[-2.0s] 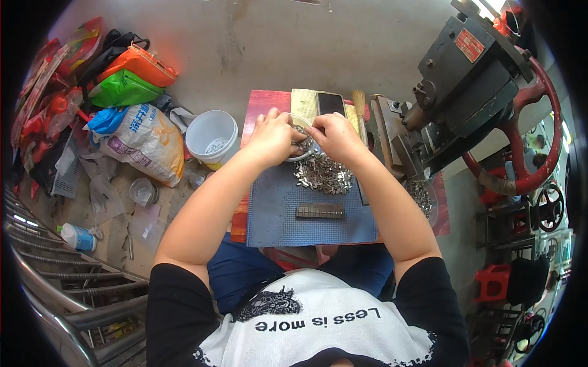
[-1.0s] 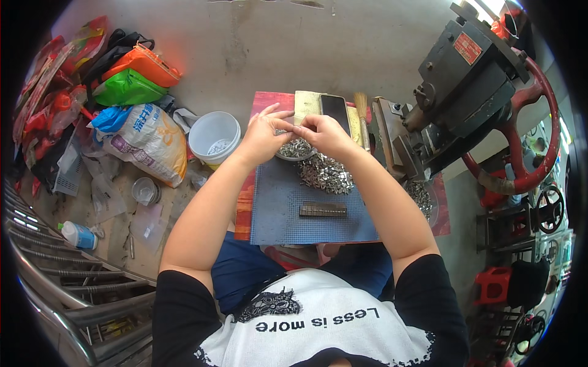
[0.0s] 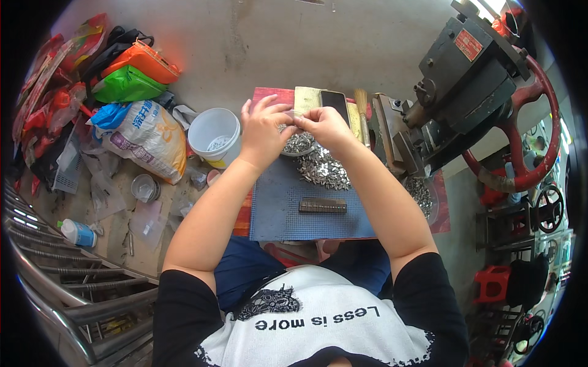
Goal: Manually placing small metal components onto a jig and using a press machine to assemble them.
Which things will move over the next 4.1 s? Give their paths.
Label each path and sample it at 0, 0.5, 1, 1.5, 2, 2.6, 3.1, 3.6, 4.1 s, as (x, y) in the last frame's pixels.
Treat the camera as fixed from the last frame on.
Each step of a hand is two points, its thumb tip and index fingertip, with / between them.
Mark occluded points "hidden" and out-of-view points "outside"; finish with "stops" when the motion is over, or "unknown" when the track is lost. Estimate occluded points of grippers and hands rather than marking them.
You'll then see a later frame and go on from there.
slotted dark metal jig bar: (322, 206) (322, 206) (309, 203) (313, 204) (318, 203) (315, 202) (322, 204) stops
flat grey metal cover plate: (357, 181) (357, 181) (357, 181) (357, 181) (357, 181) (357, 181) (357, 181) (357, 181) (348, 193)
left hand: (296, 131)/(289, 124) (290, 174)/(285, 164) (305, 209)/(295, 199) stops
right hand: (292, 120)/(295, 125) (305, 179)/(311, 179) (301, 200)/(305, 193) (311, 201)/(315, 196) (326, 203)/(329, 195) (312, 200)/(316, 194) (339, 200)/(341, 198) (343, 200)/(345, 196) (350, 195)/(353, 185)

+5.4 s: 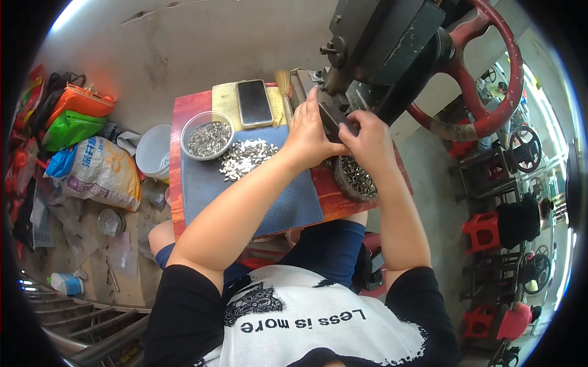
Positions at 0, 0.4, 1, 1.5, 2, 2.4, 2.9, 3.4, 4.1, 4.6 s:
slotted dark metal jig bar: (330, 123) (335, 122) (335, 120) (325, 104) (329, 115) (335, 120) (378, 165) (377, 151) (256, 200) (255, 202)
flat grey metal cover plate: (333, 117) (339, 118) (340, 116) (329, 101) (334, 112) (341, 117) (377, 162) (298, 170) (281, 157) (281, 157)
left hand: (349, 153)/(313, 87) (347, 146)/(313, 85) (351, 147)/(310, 88) (337, 127)/(308, 68) (342, 139)/(305, 79) (349, 148)/(311, 82) (371, 192)/(381, 125) (300, 191)/(287, 144) (240, 210)/(235, 195) (230, 195)/(227, 187)
right hand: (344, 126)/(351, 120) (348, 114)/(349, 114) (465, 116)/(484, 127) (497, 90)/(505, 92) (476, 111)/(487, 114) (460, 117)/(475, 124) (380, 160)/(375, 158) (379, 147)/(372, 152) (267, 184)/(268, 171) (254, 172)/(251, 155)

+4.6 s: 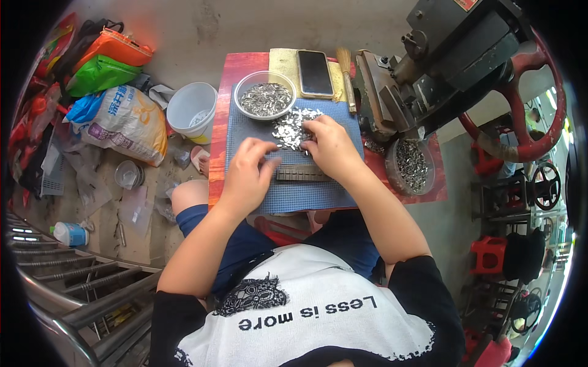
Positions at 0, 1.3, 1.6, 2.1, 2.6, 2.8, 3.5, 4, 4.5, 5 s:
left hand: (277, 162)/(275, 153) (275, 177)/(275, 170) (274, 171)/(277, 163) (289, 155)/(296, 151) (290, 153)/(290, 147) (283, 165)/(282, 160) (298, 155)/(300, 148) (295, 150)/(298, 145) (280, 158)/(282, 152) (293, 172)/(290, 167)
right hand: (304, 143)/(304, 126) (330, 180)/(329, 171) (326, 163)/(325, 157) (327, 162)/(328, 154) (323, 178)/(324, 172) (323, 172)/(323, 167) (326, 159)/(328, 153) (318, 178)/(318, 170) (305, 154)/(307, 150) (310, 178)/(310, 171)

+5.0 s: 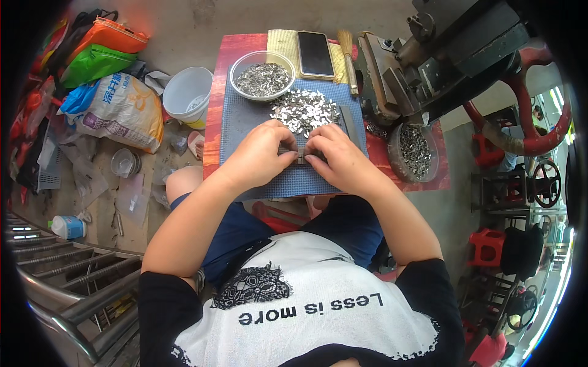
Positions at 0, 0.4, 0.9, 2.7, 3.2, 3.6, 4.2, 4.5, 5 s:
left hand: (292, 155)/(289, 150) (286, 158)/(288, 154) (285, 132)/(286, 128) (270, 87)/(270, 77) (268, 83)/(271, 75) (269, 78)/(273, 68) (268, 71)/(263, 69) (265, 76)/(256, 70) (266, 143)/(262, 131)
right hand: (309, 161)/(310, 154) (311, 139)/(311, 133) (311, 155)/(309, 148) (312, 95)/(317, 95) (268, 72)/(274, 77) (266, 68)/(276, 71) (263, 63)/(269, 67) (261, 67)/(265, 70) (284, 143)/(290, 138)

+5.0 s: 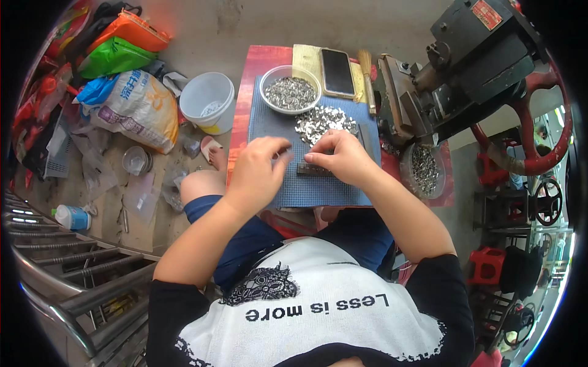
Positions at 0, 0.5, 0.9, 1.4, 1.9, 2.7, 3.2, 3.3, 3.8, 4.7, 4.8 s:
slotted dark metal jig bar: (319, 170) (309, 169) (311, 168) (316, 169) (319, 169) (322, 169) (323, 170) (322, 170) (318, 174) (408, 112) (407, 112)
flat grey metal cover plate: (361, 137) (361, 137) (361, 137) (361, 137) (361, 137) (366, 140) (368, 141) (368, 143) (323, 171) (427, 111) (425, 111)
left hand: (290, 155)/(286, 144) (304, 175)/(294, 164) (305, 176)/(294, 167) (305, 176)/(294, 169) (304, 176)/(293, 168) (305, 175)/(294, 167) (302, 172)/(292, 165) (297, 169)/(289, 165) (299, 167)/(295, 164) (416, 145)/(399, 80) (417, 143)/(400, 79)
right hand: (306, 157)/(311, 152) (301, 164)/(305, 157) (315, 165)/(318, 159) (322, 167)/(326, 161) (328, 168)/(333, 162) (322, 106)/(326, 105) (365, 149)/(374, 146) (363, 153)/(368, 146) (331, 178)/(329, 165) (423, 118)/(428, 116) (419, 119)/(424, 115)

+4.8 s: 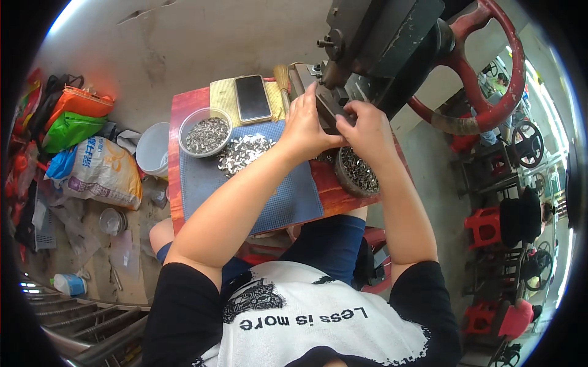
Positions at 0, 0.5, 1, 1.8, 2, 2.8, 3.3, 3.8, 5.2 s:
slotted dark metal jig bar: (327, 113) (330, 114) (332, 114) (324, 98) (323, 100) (375, 151) (370, 148) (262, 190) (255, 198)
flat grey metal cover plate: (331, 108) (334, 110) (336, 111) (327, 96) (326, 97) (371, 149) (298, 159) (287, 151) (287, 151)
left hand: (345, 141)/(311, 83) (347, 137)/(309, 82) (348, 140)/(305, 79) (340, 118)/(304, 60) (341, 123)/(301, 64) (371, 176)/(372, 100) (305, 175)/(287, 125) (243, 163)/(235, 149) (230, 184)/(227, 179)
right hand: (339, 116)/(346, 110) (345, 104)/(346, 106) (454, 112)/(469, 127) (490, 96)/(500, 99) (473, 106)/(483, 105) (384, 145)/(372, 148) (371, 146)/(368, 148) (268, 202)/(268, 183) (270, 180)/(271, 174)

